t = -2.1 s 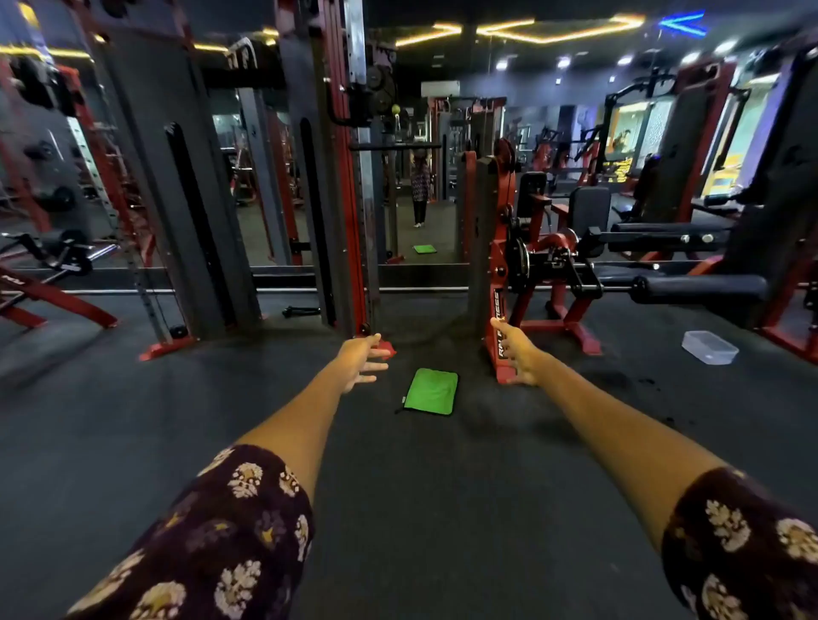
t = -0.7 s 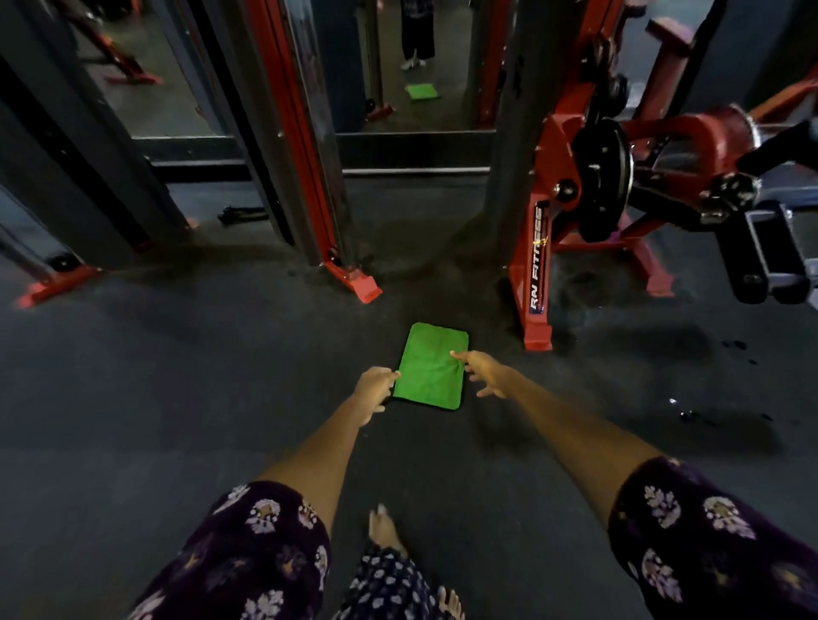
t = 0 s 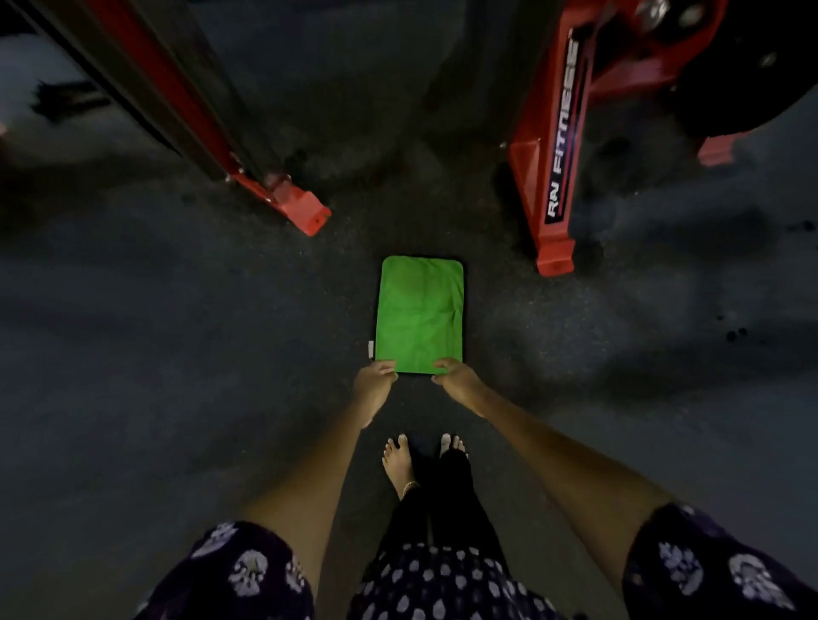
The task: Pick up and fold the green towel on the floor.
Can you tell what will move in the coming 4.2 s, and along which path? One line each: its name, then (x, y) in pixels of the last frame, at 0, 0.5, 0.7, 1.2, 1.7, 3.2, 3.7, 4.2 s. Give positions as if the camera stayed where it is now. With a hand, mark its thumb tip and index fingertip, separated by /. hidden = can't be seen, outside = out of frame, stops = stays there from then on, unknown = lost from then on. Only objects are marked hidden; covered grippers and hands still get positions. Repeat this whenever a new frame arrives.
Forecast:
green towel: (421, 314) (421, 314) (421, 314) (418, 307) (419, 293) (413, 410) (405, 429) (424, 453)
left hand: (391, 379)/(391, 368) (399, 376)/(405, 369) (398, 380)/(406, 378) (404, 358)/(403, 343) (382, 283)/(386, 269) (293, 591)/(313, 502) outside unknown
right hand: (434, 379)/(436, 366) (416, 384)/(412, 376) (414, 378)/(414, 378) (419, 345)/(418, 335) (416, 258)/(419, 250) (608, 578)/(629, 500) outside outside

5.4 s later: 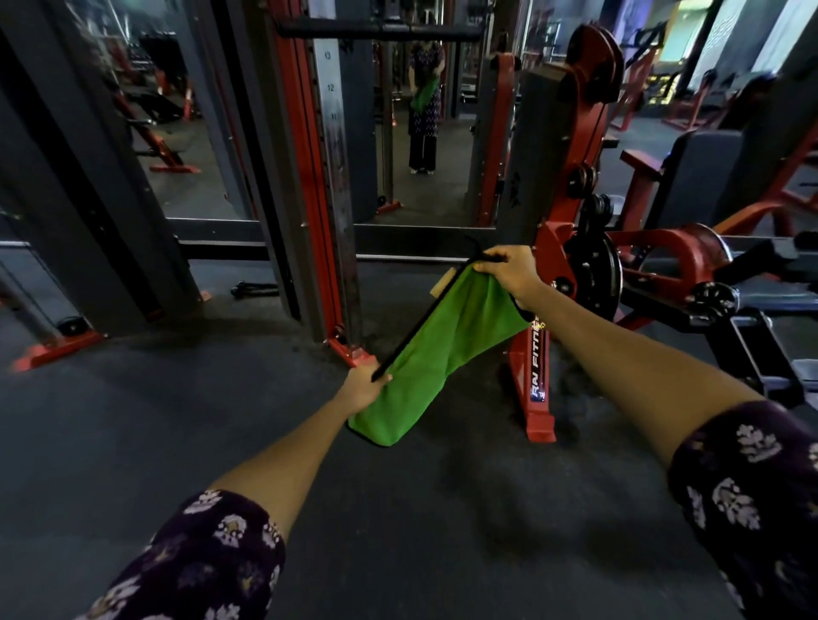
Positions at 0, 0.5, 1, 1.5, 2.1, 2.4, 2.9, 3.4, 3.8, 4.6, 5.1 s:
green towel: (437, 348) (426, 378) (403, 368) (414, 390) (421, 395) (421, 379) (419, 387) (416, 412) (409, 412) (398, 388) (404, 418)
left hand: (387, 376)/(382, 368) (405, 353)/(411, 352) (372, 356)/(382, 331) (393, 360)/(391, 355) (407, 343)/(409, 345) (413, 412)/(398, 376) (412, 380)/(401, 367) (411, 380)/(413, 364) (416, 375)/(411, 371) (375, 388)/(366, 389) (330, 419)/(337, 415)
right hand: (473, 268)/(477, 259) (428, 342)/(426, 320) (430, 348)/(425, 333) (434, 370)/(420, 373) (429, 350)/(441, 349) (431, 336)/(438, 335) (438, 341)/(442, 345) (422, 379)/(409, 359) (412, 372)/(413, 362) (430, 355)/(425, 353) (399, 380)/(390, 377)

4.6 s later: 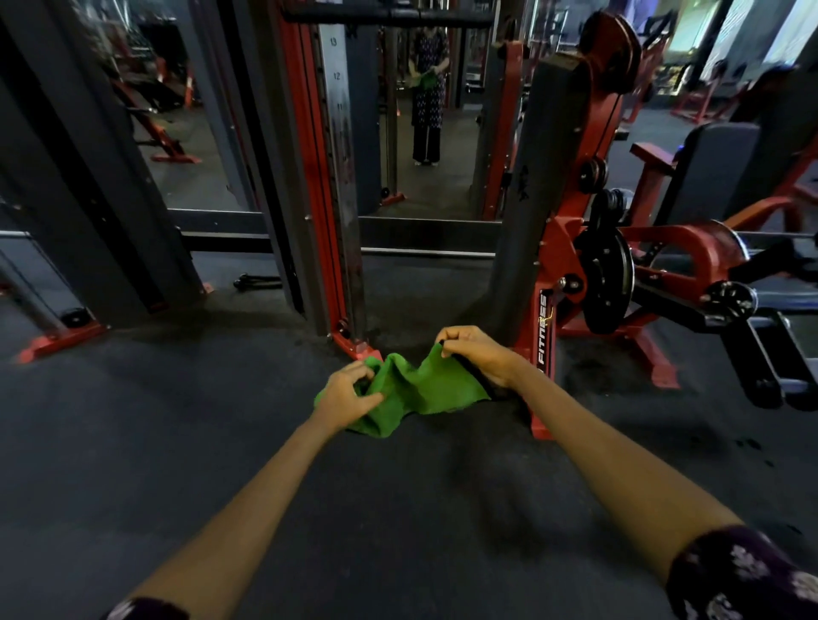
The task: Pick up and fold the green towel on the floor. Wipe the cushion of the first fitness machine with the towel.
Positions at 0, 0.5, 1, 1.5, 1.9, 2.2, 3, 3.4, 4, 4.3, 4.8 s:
green towel: (409, 390) (415, 421) (408, 426) (410, 424) (427, 400) (420, 395) (413, 386) (447, 397) (646, 460) outside outside
left hand: (386, 390)/(375, 390) (337, 419)/(344, 415) (393, 396)/(404, 378) (399, 383)/(413, 383) (384, 438)/(378, 427) (376, 386)/(369, 379) (376, 354)/(382, 366) (450, 380)/(431, 338) (618, 438)/(625, 424) (804, 436)/(794, 453) outside
right hand: (442, 357)/(438, 354) (412, 384)/(402, 380) (405, 397)/(395, 388) (420, 375)/(416, 365) (452, 364)/(444, 355) (480, 389)/(474, 376) (420, 356)/(419, 350) (449, 355)/(445, 350) (673, 435)/(670, 426) outside outside

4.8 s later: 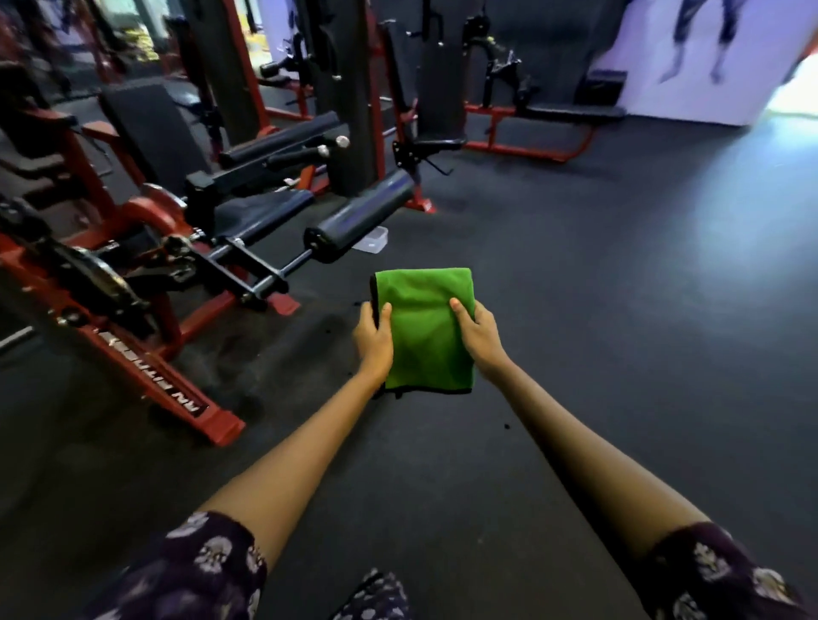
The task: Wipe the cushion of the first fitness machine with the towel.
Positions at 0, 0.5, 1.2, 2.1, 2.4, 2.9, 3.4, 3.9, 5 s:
green towel: (424, 330) (548, 245) (597, 166) (580, 109) (574, 99) (559, 81) (555, 74) (552, 72) (530, 85)
left hand: (385, 306)/(386, 315) (524, 226)/(524, 217) (582, 154)/(576, 142) (573, 100)/(564, 97) (570, 94)/(564, 89) (550, 80)/(548, 72) (548, 73)/(548, 68) (547, 73)/(542, 69) (531, 88)/(523, 87)
right hand: (450, 300)/(443, 299) (571, 240)/(585, 222) (614, 162)/(621, 145) (586, 103)/(592, 94) (579, 96)/(585, 87) (562, 84)/(568, 73) (559, 75)/(565, 66) (556, 70)/(557, 63) (530, 83)/(525, 83)

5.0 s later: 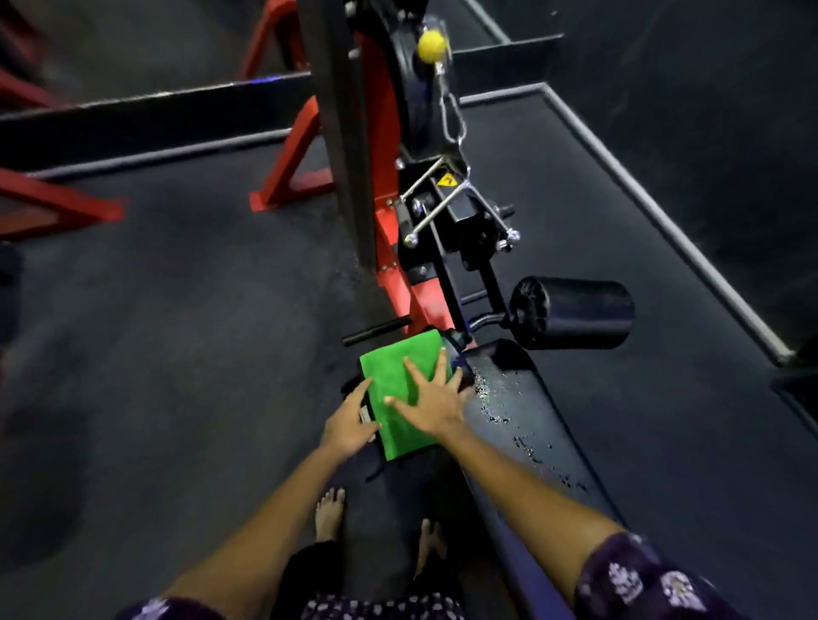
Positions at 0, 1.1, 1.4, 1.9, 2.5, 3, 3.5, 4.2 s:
green towel: (409, 390) (424, 386) (445, 381) (446, 382) (444, 381) (446, 382) (451, 373) (440, 381)
left hand: (377, 425)/(366, 378) (391, 440)/(338, 383) (393, 447)/(344, 384) (397, 448)/(344, 388) (396, 451)/(343, 390) (400, 451)/(345, 391) (392, 422)/(353, 399) (390, 432)/(344, 378)
right hand: (386, 399)/(409, 357) (373, 381)/(386, 346) (411, 381)/(415, 351) (421, 388)/(423, 356) (415, 376)/(419, 345) (407, 373)/(413, 341) (409, 359)/(418, 329) (408, 394)/(406, 365)

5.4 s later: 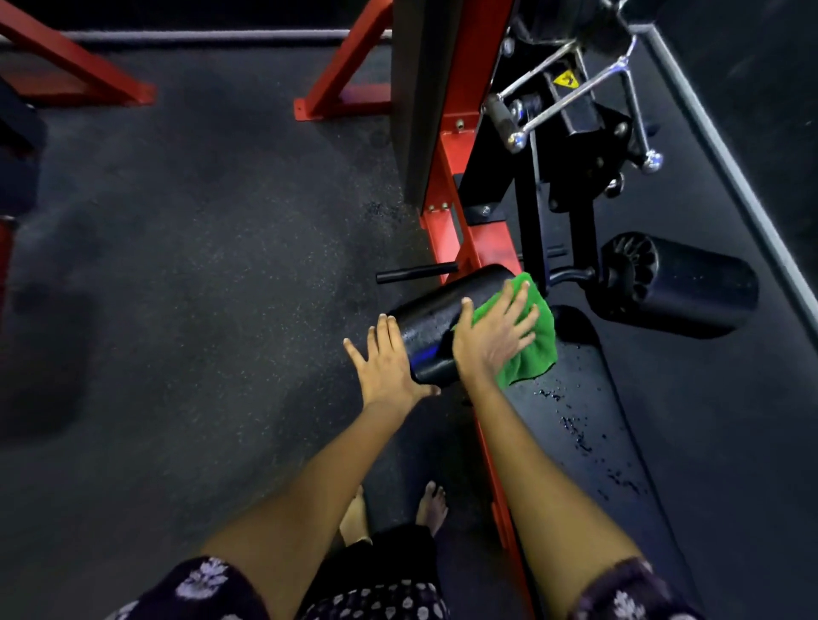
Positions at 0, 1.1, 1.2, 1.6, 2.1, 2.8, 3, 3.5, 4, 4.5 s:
green towel: (514, 332) (509, 323) (482, 334) (459, 341) (447, 346) (511, 311) (512, 303) (493, 313) (524, 311) (522, 308)
left hand: (442, 388)/(385, 313) (428, 375)/(391, 304) (426, 375)/(389, 305) (417, 391)/(382, 308) (381, 364)/(390, 317) (432, 377)/(382, 303) (434, 382)/(383, 308) (427, 374)/(387, 309) (426, 366)/(382, 292) (438, 387)/(392, 326)
right hand: (465, 300)/(514, 283) (465, 287)/(492, 266) (419, 321)/(439, 303) (402, 330)/(412, 302) (393, 351)/(396, 313) (464, 299)/(471, 269) (465, 273)/(483, 250) (442, 285)/(458, 261) (488, 281)/(507, 258) (487, 264)/(508, 244)

